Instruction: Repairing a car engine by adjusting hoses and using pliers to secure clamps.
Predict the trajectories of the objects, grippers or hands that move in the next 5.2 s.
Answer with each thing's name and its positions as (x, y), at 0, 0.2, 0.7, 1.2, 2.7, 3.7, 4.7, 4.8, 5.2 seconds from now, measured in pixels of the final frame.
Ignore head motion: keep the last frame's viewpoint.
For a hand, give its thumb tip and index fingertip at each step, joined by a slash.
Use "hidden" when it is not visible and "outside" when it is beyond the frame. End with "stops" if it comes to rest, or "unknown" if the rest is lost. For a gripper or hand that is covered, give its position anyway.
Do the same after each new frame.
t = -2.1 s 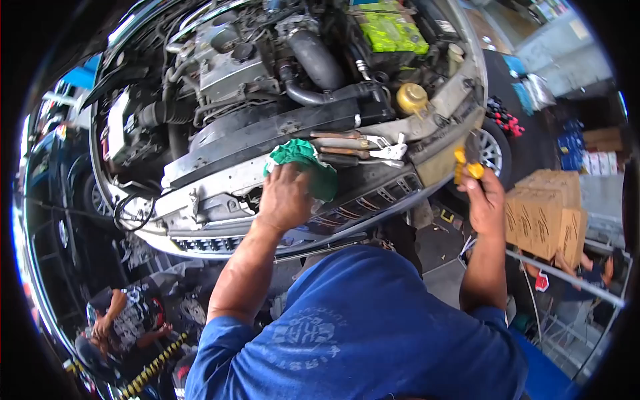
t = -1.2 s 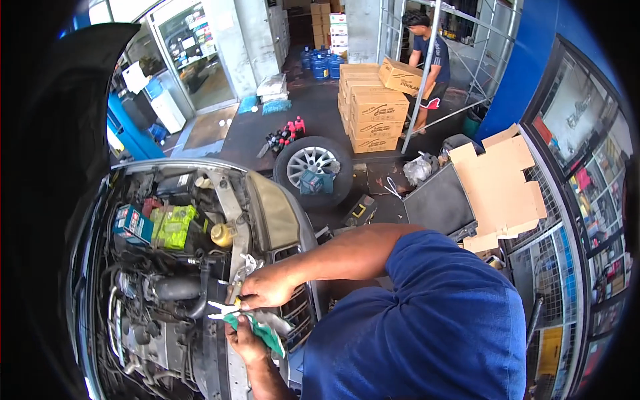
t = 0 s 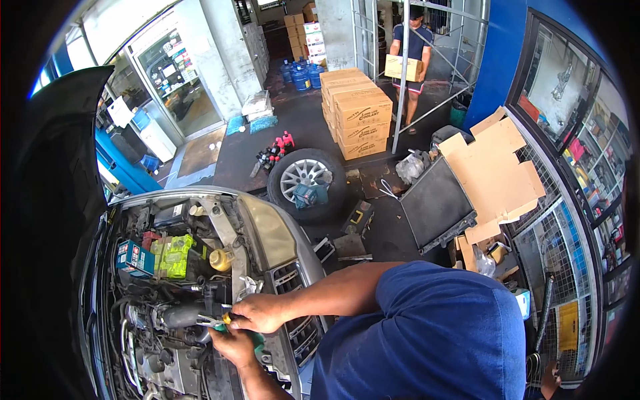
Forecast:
yellow and black handled pliers: (222, 321) (215, 319) (225, 299) (237, 325) (237, 346) (218, 303) (224, 350) (224, 351) (234, 360)
green and white rag: (250, 340) (256, 348) (220, 342) (229, 327) (260, 357) (226, 368) (233, 359) (223, 358) (270, 382)
left hand: (227, 321)/(217, 316) (223, 330)/(220, 310) (211, 349)/(185, 330) (192, 324)/(202, 316) (246, 350)/(242, 343) (210, 394)/(204, 366) (229, 352)/(226, 348) (224, 351)/(219, 347) (240, 383)/(253, 370)
right hand: (234, 327)/(243, 320) (225, 321)/(236, 319) (227, 286)/(231, 305) (250, 339)/(242, 322) (248, 346)/(248, 341) (223, 298)/(233, 307) (233, 354)/(234, 346) (236, 353)/(240, 343) (242, 358)/(247, 352)

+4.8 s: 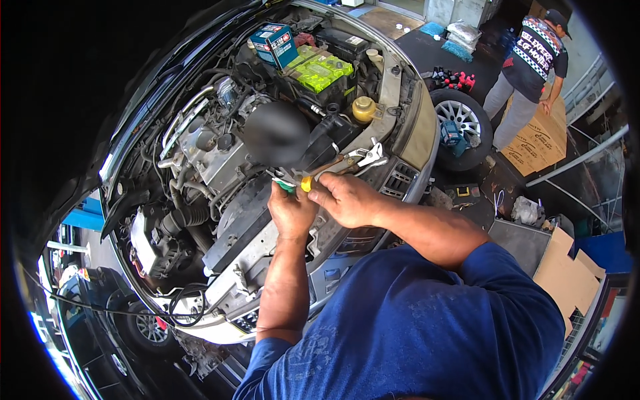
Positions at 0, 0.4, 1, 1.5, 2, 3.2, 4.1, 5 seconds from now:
yellow and black handled pliers: (301, 183) (311, 201) (314, 197) (306, 163) (321, 124) (306, 181) (325, 192) (329, 155)
green and white rag: (288, 188) (323, 253) (324, 251) (313, 208) (305, 206) (312, 205) (304, 177) (313, 157)
left hand: (296, 183)/(295, 175) (296, 229)/(318, 226) (296, 221)/(319, 231) (299, 174)/(307, 164) (277, 205)/(290, 194) (311, 193)/(306, 184) (275, 167)/(285, 163) (323, 165)/(287, 154)
right hand: (312, 196)/(322, 190) (326, 208)/(329, 206) (329, 203)/(326, 204) (316, 168)/(323, 181) (336, 125)/(337, 141) (315, 182)/(315, 189) (331, 202)/(331, 194) (332, 157)/(335, 167)

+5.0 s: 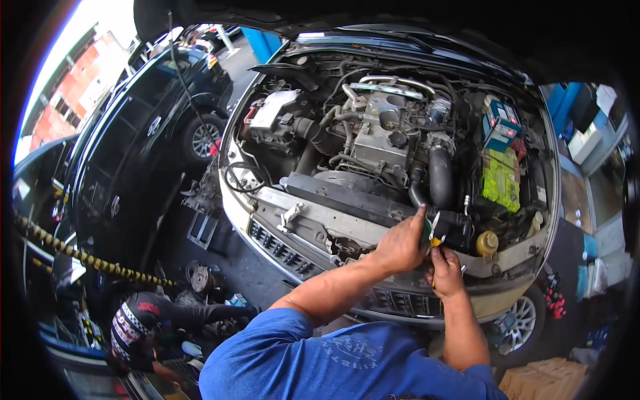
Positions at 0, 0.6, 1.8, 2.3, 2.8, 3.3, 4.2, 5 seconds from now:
yellow and black handled pliers: (435, 242) (420, 220) (449, 210) (432, 194) stops
green and white rag: (427, 230) (400, 208) (394, 251) stops
left hand: (424, 242)/(419, 207) (404, 219)/(397, 175) (423, 240)/(426, 233) (434, 197)/(438, 202) (435, 192)/(438, 197) (441, 185)/(446, 195) (449, 190)/(458, 193) (442, 183)/(455, 191)
right hand: (434, 246)/(428, 253) (418, 227)/(420, 238) (447, 229)/(448, 219) (431, 209)/(435, 204) (438, 197)/(438, 202) (442, 190)/(442, 196) (444, 202)/(437, 200) (438, 182)/(445, 205)

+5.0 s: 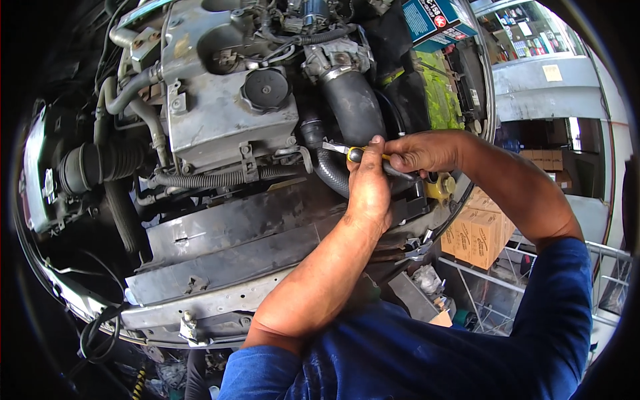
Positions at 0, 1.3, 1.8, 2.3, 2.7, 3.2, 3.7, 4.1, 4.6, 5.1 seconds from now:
left hand: (372, 138)/(394, 143) (392, 137)/(380, 143) (393, 142)/(377, 146) (389, 148)/(376, 148) (384, 151)/(394, 152) (381, 147)/(391, 148) (387, 128)/(387, 143) (395, 135)/(370, 149) (398, 143)/(373, 156) (392, 158)/(371, 156)
right hand: (390, 165)/(371, 158) (407, 185)/(390, 177) (404, 188)/(389, 178) (397, 189)/(381, 180) (393, 141)/(390, 174) (384, 143)/(390, 172) (412, 126)/(390, 167) (410, 175)/(386, 169) (408, 187)/(385, 173) (404, 198)/(378, 175)

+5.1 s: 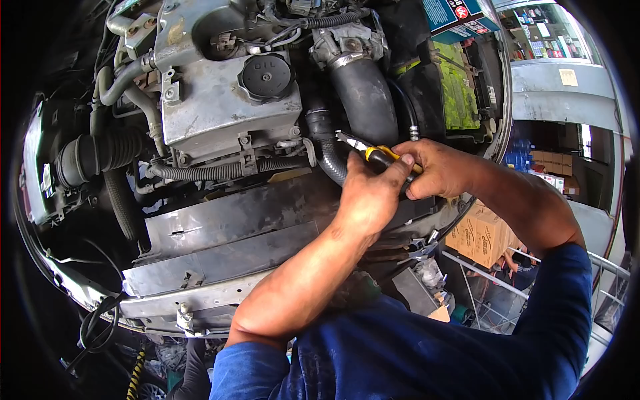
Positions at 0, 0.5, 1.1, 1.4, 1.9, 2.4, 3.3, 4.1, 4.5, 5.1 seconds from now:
yellow and black handled pliers: (373, 153) (366, 157) (360, 153) (362, 153) (372, 136) (362, 125) (376, 158) (356, 134) (356, 133) (350, 136)
left hand: (404, 155)/(382, 150) (376, 173)/(354, 144) (361, 183)/(368, 163) (362, 180)/(379, 151) (387, 128)/(393, 114) (371, 122)/(385, 101) (373, 166)/(394, 162) (413, 165)/(422, 155) (417, 156)/(427, 145) (401, 177)/(426, 127)
right hand: (414, 197)/(388, 171) (385, 191)/(387, 182) (391, 169)/(385, 158) (387, 173)/(377, 162) (379, 153)/(375, 143) (387, 127)/(393, 121) (388, 159)/(388, 147) (407, 167)/(404, 159) (413, 161)/(410, 154) (414, 137)/(393, 152)

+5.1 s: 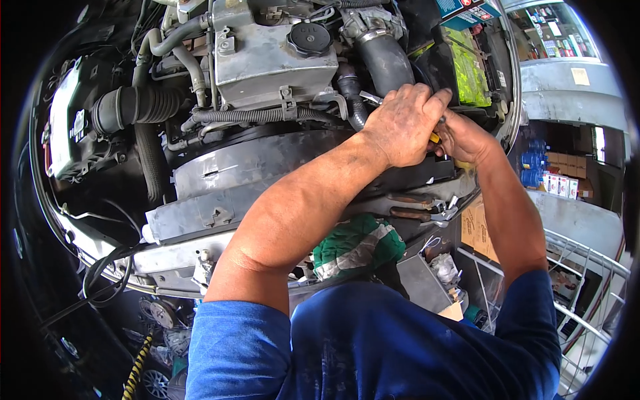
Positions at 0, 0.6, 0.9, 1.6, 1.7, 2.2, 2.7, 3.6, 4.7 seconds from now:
yellow and black handled pliers: (378, 101) (379, 103) (379, 104) (375, 103) (375, 103) (427, 131) (413, 127) (378, 113) (378, 123)
left hand: (424, 137)/(443, 91) (426, 138)/(435, 89) (426, 143)/(437, 103) (416, 151)/(440, 110) (418, 154)/(438, 114) (420, 141)/(437, 103) (393, 137)/(401, 96) (370, 155)/(382, 127) (363, 160)/(379, 118)
right hand: (434, 104)/(415, 121) (438, 143)/(416, 140) (434, 152)/(411, 136) (424, 161)/(409, 141) (424, 163)/(410, 145) (415, 149)/(401, 131) (401, 151)/(400, 136) (372, 157)/(393, 141) (380, 165)/(393, 129)

